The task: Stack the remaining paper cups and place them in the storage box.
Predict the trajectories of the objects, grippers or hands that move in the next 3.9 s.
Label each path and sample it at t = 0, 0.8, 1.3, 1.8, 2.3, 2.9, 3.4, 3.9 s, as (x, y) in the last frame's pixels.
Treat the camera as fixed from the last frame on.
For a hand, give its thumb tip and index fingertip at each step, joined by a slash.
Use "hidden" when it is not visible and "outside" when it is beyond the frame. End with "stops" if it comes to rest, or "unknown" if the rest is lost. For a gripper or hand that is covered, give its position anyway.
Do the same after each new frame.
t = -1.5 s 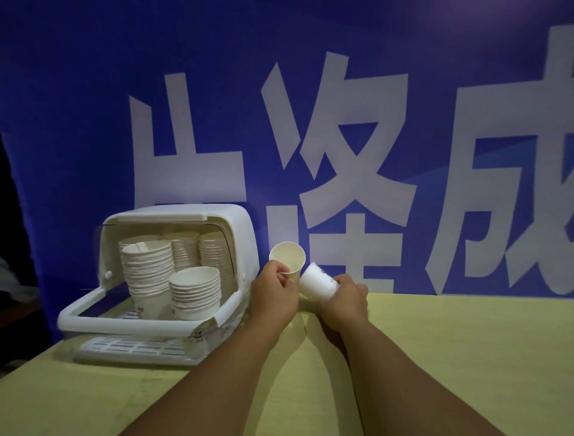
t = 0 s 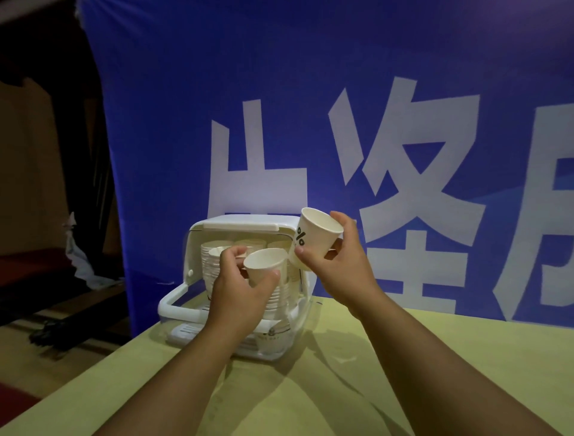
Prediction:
white paper cup: (266, 268) (266, 285) hidden hidden hidden hidden hidden hidden
white paper cup: (314, 237) (284, 250) (278, 250) (269, 276) (267, 271) (262, 270) stops
short stack of paper cups: (273, 315) (271, 312) (270, 314) (271, 307) (267, 296) (262, 293) stops
clear storage box lid: (244, 232) (244, 232) (244, 232) (244, 232) (244, 232) (244, 232) (245, 233) (228, 277)
left hand: (275, 267)/(249, 245) (275, 302)/(270, 283) (284, 301)/(255, 255) (265, 277)/(258, 260) (258, 270)/(252, 259) (248, 259)/(242, 240) (247, 240)/(250, 217) (228, 299)/(225, 303)
right hand: (296, 248)/(331, 210) (269, 269)/(301, 221) (287, 260)/(290, 256) (285, 261)/(286, 258) (279, 269)/(283, 255) (289, 268)/(297, 237) (288, 262)/(293, 237) (282, 272)/(294, 261)

